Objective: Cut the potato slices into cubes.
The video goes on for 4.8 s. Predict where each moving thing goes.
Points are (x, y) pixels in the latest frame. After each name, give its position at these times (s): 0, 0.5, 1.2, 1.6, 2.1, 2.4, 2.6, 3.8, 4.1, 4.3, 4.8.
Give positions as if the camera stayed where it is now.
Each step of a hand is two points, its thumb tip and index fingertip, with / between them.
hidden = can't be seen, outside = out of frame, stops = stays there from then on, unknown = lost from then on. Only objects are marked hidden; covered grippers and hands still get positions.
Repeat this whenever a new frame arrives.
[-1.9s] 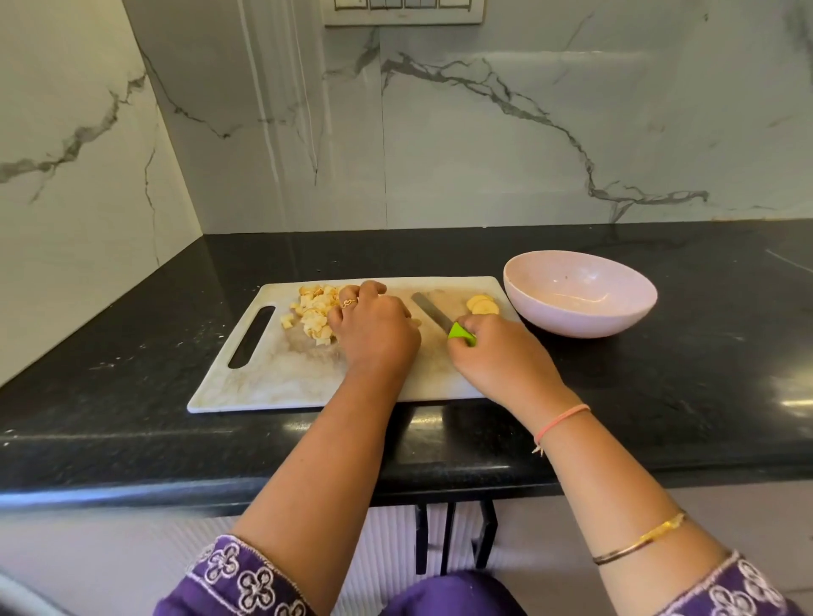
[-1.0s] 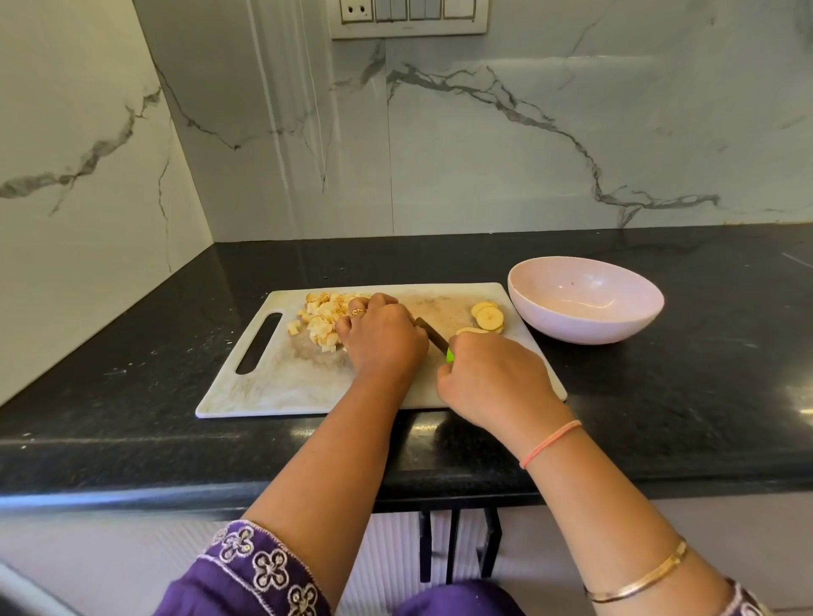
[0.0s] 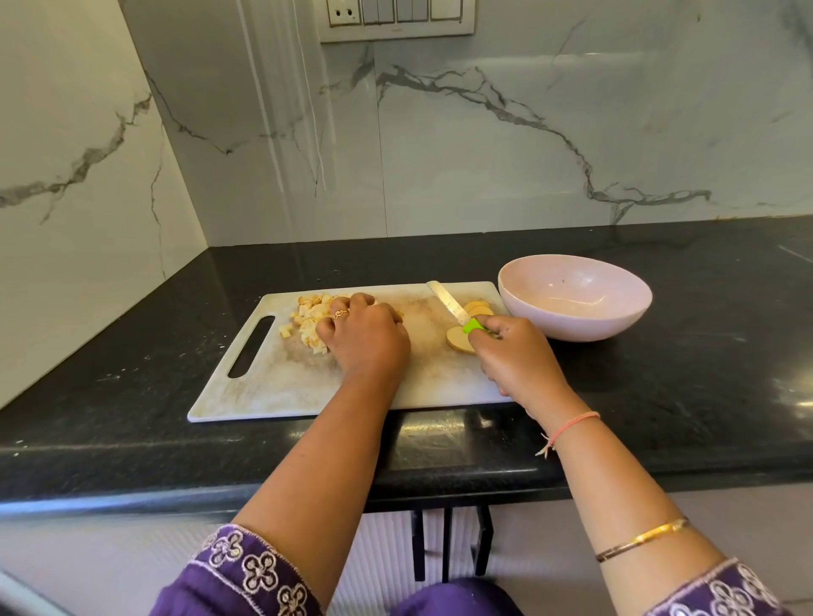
green-handled knife: (467, 321) (477, 319) (479, 317) (478, 320) (472, 324) (467, 332) (463, 333) (472, 360) (475, 364) (482, 368) (454, 324)
stack of large potato slices: (460, 339) (460, 339) (453, 332) (451, 335) (436, 329) stops
left hand: (392, 316)/(395, 316) (435, 315)/(432, 305) (461, 342)/(451, 297) (462, 342)/(443, 295) (447, 338)/(428, 292) (444, 336)/(426, 292) (440, 339)/(425, 298) (442, 337)/(425, 300) (441, 336)/(424, 297) (441, 337)/(425, 300) (443, 340)/(430, 309)
right hand: (473, 329)/(456, 329) (489, 323)/(475, 323) (492, 319)/(478, 325) (490, 324)/(474, 331) (482, 329)/(471, 345) (470, 335)/(471, 348) (464, 332)/(467, 347) (463, 364)/(470, 369) (468, 363)/(477, 369) (478, 363)/(482, 367) (453, 323)/(457, 326)

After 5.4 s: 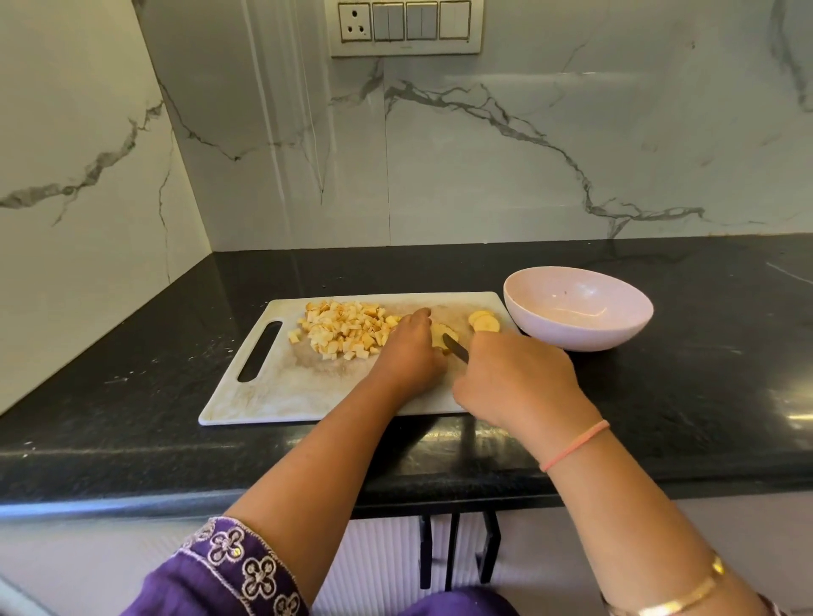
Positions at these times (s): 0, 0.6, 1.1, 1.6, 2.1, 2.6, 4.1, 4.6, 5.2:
green-handled knife: (466, 357) (468, 332) (445, 343) (460, 378) (486, 360) (491, 354) (476, 341) (456, 327) (478, 363)
left hand: (437, 346)/(427, 303) (434, 346)/(425, 302) (436, 343)/(426, 309) (425, 344)/(420, 305) (455, 344)/(416, 297) (441, 338)/(420, 295) (440, 332)/(431, 317) (426, 340)/(426, 359) (432, 335)/(431, 327)
right hand: (461, 353)/(472, 360) (472, 336)/(475, 343) (445, 349)/(445, 351) (452, 382)/(461, 394) (483, 364)/(491, 381) (491, 356)/(503, 378) (474, 340)/(474, 337) (460, 330)/(462, 331) (481, 362)/(492, 379)

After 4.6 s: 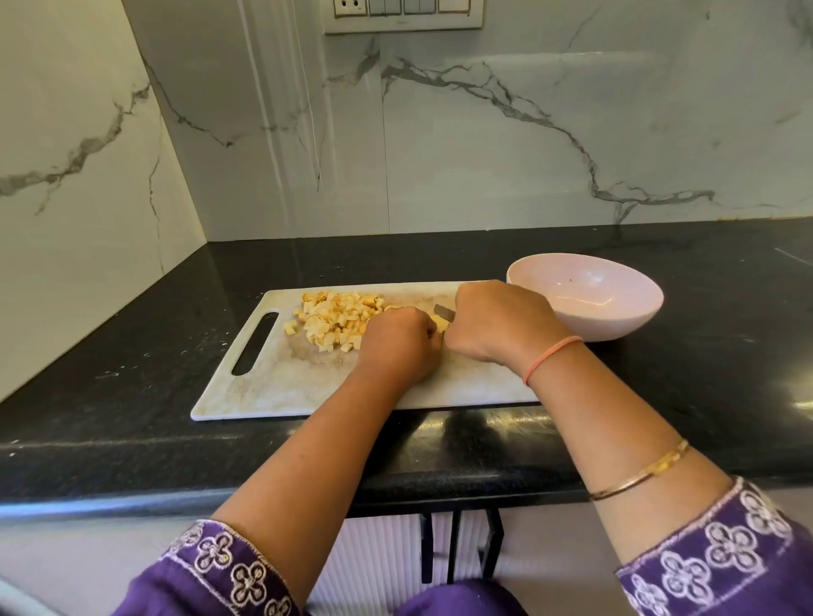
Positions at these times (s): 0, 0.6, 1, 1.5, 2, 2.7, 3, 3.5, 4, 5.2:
green-handled knife: (456, 319) (479, 357) (458, 326) (462, 357) (462, 326) (461, 360) (483, 332) (441, 336) (461, 369) (442, 354)
left hand: (425, 333)/(425, 352) (431, 327)/(430, 319) (432, 333)/(427, 338) (427, 327)/(424, 323) (431, 332)/(407, 279) (428, 326)/(399, 273) (431, 329)/(402, 271) (416, 328)/(399, 275) (420, 329)/(403, 282) (408, 324)/(401, 291)
right hand: (460, 322)/(462, 322) (482, 356)/(494, 373) (460, 329)/(457, 326) (462, 358)/(473, 369) (468, 329)/(471, 337) (458, 365)/(469, 375) (484, 333)/(485, 333) (435, 336)/(442, 343) (456, 368)/(470, 379) (434, 356)/(446, 369)

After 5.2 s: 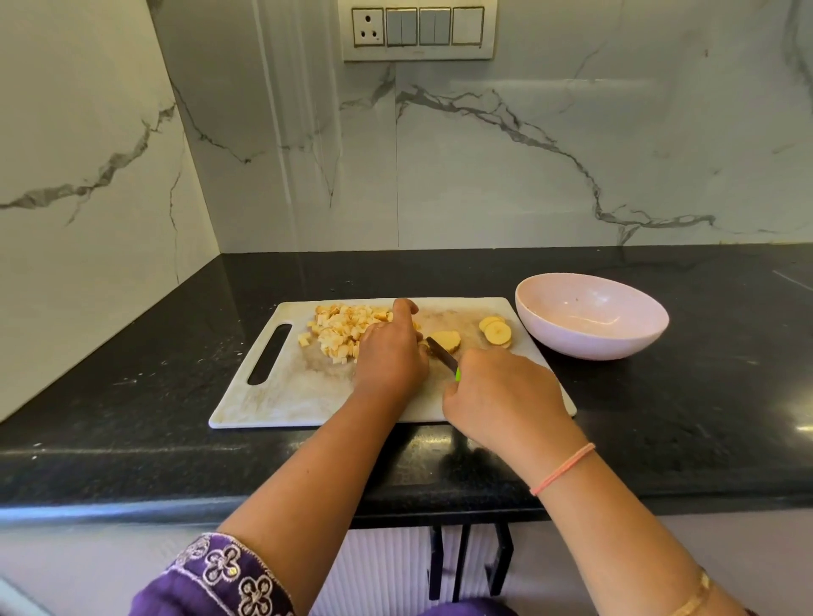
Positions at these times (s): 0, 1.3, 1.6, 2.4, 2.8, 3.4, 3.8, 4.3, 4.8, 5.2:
green-handled knife: (455, 367) (484, 327) (493, 326) (509, 318) (510, 315) (511, 319) (491, 325) (500, 319) (509, 316) (509, 318)
stack of small potato slices: (498, 333) (498, 333) (498, 333) (498, 333) (500, 330) (469, 335) (457, 346) (472, 332) (460, 317) hidden
left hand: (418, 337)/(413, 306) (420, 330)/(420, 323) (470, 340)/(469, 333) (433, 309)/(438, 296) (502, 336)/(488, 316) (472, 334)/(445, 318) (464, 347)/(450, 319) (478, 338)/(464, 302) (463, 316)/(439, 298) (475, 319)/(471, 329)
right hand: (447, 369)/(459, 382) (492, 335)/(486, 339) (496, 332)/(505, 363) (510, 328)/(504, 349) (514, 327)/(505, 348) (516, 326)/(509, 351) (497, 333)/(498, 356) (508, 329)/(500, 350) (514, 322)/(504, 346) (514, 326)/(501, 347)

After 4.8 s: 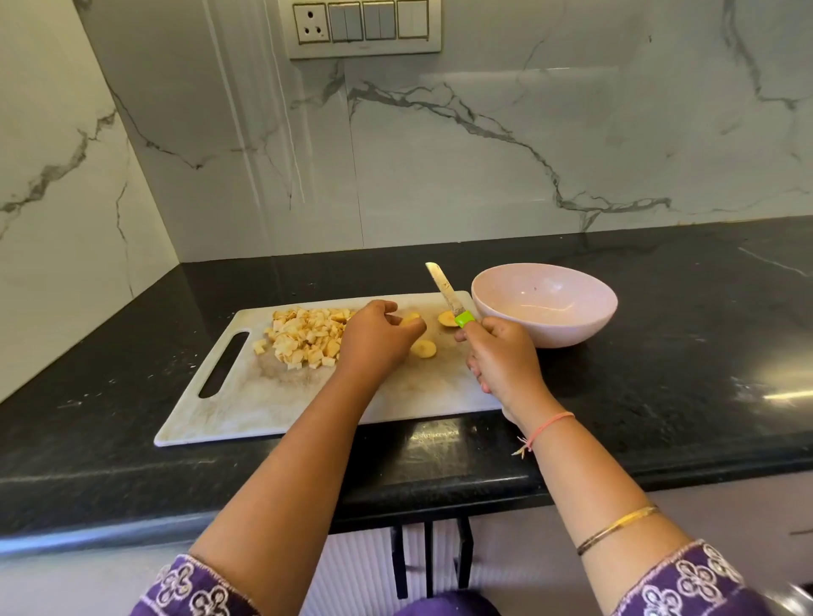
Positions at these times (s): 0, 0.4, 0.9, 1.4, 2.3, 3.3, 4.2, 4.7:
green-handled knife: (461, 314) (462, 316) (465, 309) (468, 313) (436, 343) (435, 387) (415, 361) (433, 360)
stack of small potato slices: (410, 319) hidden hidden hidden (403, 345) stops
single small potato slice: (423, 348) (435, 352) (452, 348) (462, 343) hidden (461, 340) stops
left hand: (418, 317)/(396, 300) (431, 319)/(427, 330) (443, 318)/(437, 320) (450, 309)/(452, 317) (403, 343)/(395, 313) (404, 347)/(396, 319) (392, 345)/(392, 315) (391, 345)/(388, 311)
right hand: (466, 320)/(459, 345) (466, 324)/(456, 346) (472, 319)/(458, 339) (475, 324)/(461, 342) (433, 345)/(438, 354) (427, 394)/(431, 393) (404, 380)/(410, 384) (429, 357)/(433, 364)

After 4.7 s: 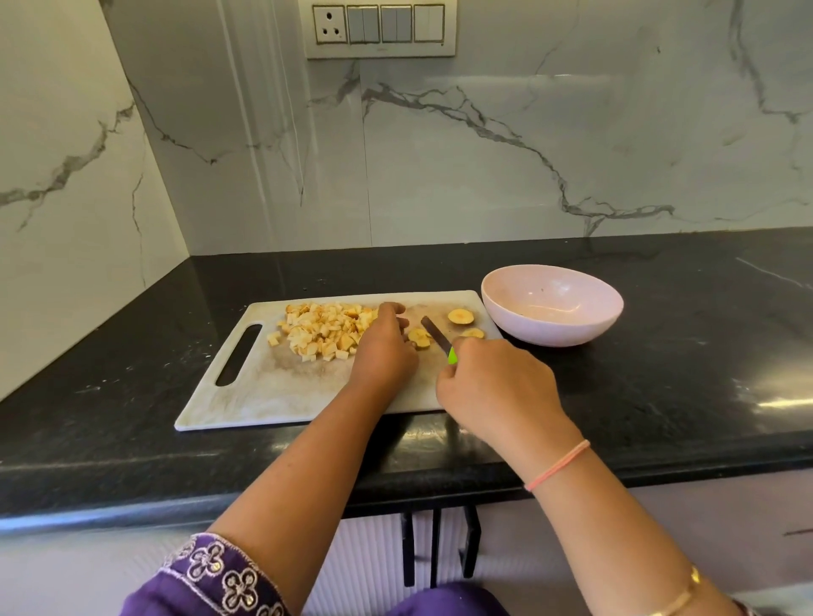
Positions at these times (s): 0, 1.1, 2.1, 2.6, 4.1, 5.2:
green-handled knife: (450, 351) (433, 361) (477, 354) (483, 349) (468, 347) (481, 354)
left hand: (404, 337)/(401, 304) (398, 334)/(387, 296) (430, 337)/(417, 309) (427, 339)/(425, 315) (427, 336)/(422, 297) (441, 330)/(440, 325)
right hand: (446, 348)/(449, 355) (425, 373)/(432, 376) (477, 352)/(484, 366) (483, 347)/(479, 343) (467, 349)/(471, 362) (480, 356)/(486, 376)

